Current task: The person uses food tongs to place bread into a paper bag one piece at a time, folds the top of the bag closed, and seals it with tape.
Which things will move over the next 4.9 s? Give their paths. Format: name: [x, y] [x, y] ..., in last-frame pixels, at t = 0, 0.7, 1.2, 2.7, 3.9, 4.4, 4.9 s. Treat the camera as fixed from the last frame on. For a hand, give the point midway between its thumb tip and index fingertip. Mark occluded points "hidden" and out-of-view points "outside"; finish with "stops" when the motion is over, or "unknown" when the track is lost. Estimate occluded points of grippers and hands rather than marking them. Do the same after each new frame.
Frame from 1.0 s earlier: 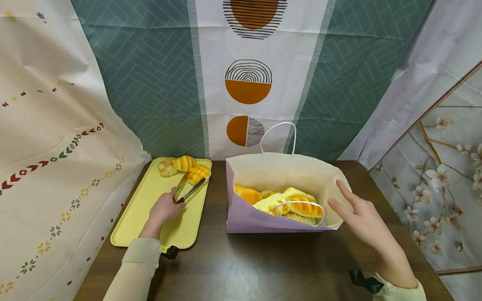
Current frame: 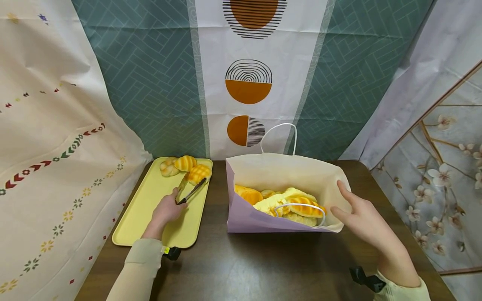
metal food tongs with black handles: [188, 191] [188, 190] [186, 191] [188, 183] [241, 178] [265, 177] [282, 177]
round crosshatched bun: [199, 175] [199, 174] [199, 172] [208, 154] [281, 161] [302, 169] [315, 175]
left hand: [178, 196] [179, 195] [177, 198] [180, 195] [228, 189] [251, 185] [270, 180]

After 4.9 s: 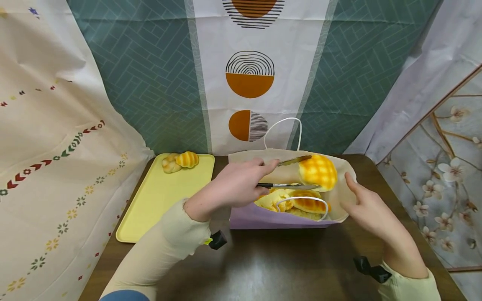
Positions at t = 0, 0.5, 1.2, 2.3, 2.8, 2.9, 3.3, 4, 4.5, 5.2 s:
metal food tongs with black handles: [285, 175] [288, 183] [286, 178] [224, 154] [193, 163] [189, 166] [178, 171] [176, 170] [176, 166] [178, 166]
round crosshatched bun: [319, 172] [308, 191] stops
left hand: [272, 179] [281, 186] [277, 180] [214, 161] [185, 170] [181, 172] [169, 177] [166, 175] [168, 170] [170, 168]

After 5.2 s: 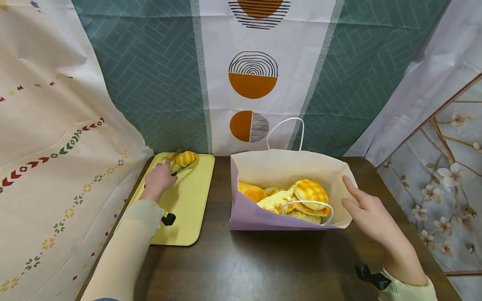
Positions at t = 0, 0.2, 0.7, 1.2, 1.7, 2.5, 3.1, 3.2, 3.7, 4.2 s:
metal food tongs with black handles: [178, 166] [178, 165] [177, 164] [177, 162] [179, 161] [180, 167] [189, 167] [193, 168] [223, 171] [250, 176]
striped oval bread roll: [186, 158] [186, 158] [187, 158] [188, 154] [190, 151] [197, 151] [212, 148] [217, 148] [254, 156] [281, 167]
left hand: [170, 168] [170, 168] [169, 168] [170, 167] [171, 166] [171, 173] [180, 174] [183, 175] [212, 180] [240, 183]

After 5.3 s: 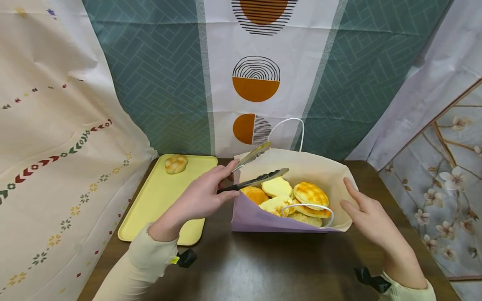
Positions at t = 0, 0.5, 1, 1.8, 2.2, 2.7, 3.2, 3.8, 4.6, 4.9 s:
metal food tongs with black handles: [249, 171] [223, 166] [192, 164] [165, 170] [165, 171] [168, 172] [169, 171] [174, 168] [210, 156] [231, 162]
pale knotted bun: [176, 164] [176, 164] [176, 164] [176, 164] [176, 164] [175, 163] [175, 162] [184, 155] [232, 135] [254, 142]
left hand: [238, 178] [213, 172] [182, 170] [155, 176] [156, 177] [159, 178] [160, 178] [166, 176] [201, 165] [219, 173]

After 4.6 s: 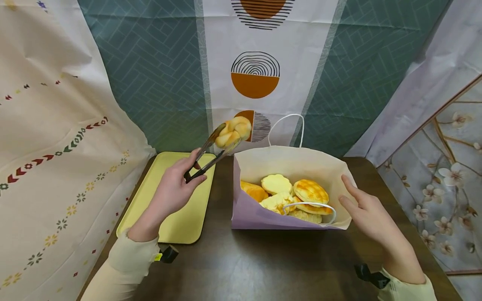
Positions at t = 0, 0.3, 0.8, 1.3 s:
metal food tongs with black handles: [209, 154] [231, 160] [249, 177] [242, 171]
pale knotted bun: [233, 133] [257, 140] [272, 195] [272, 195]
left hand: [200, 163] [219, 171] [237, 184] [229, 181]

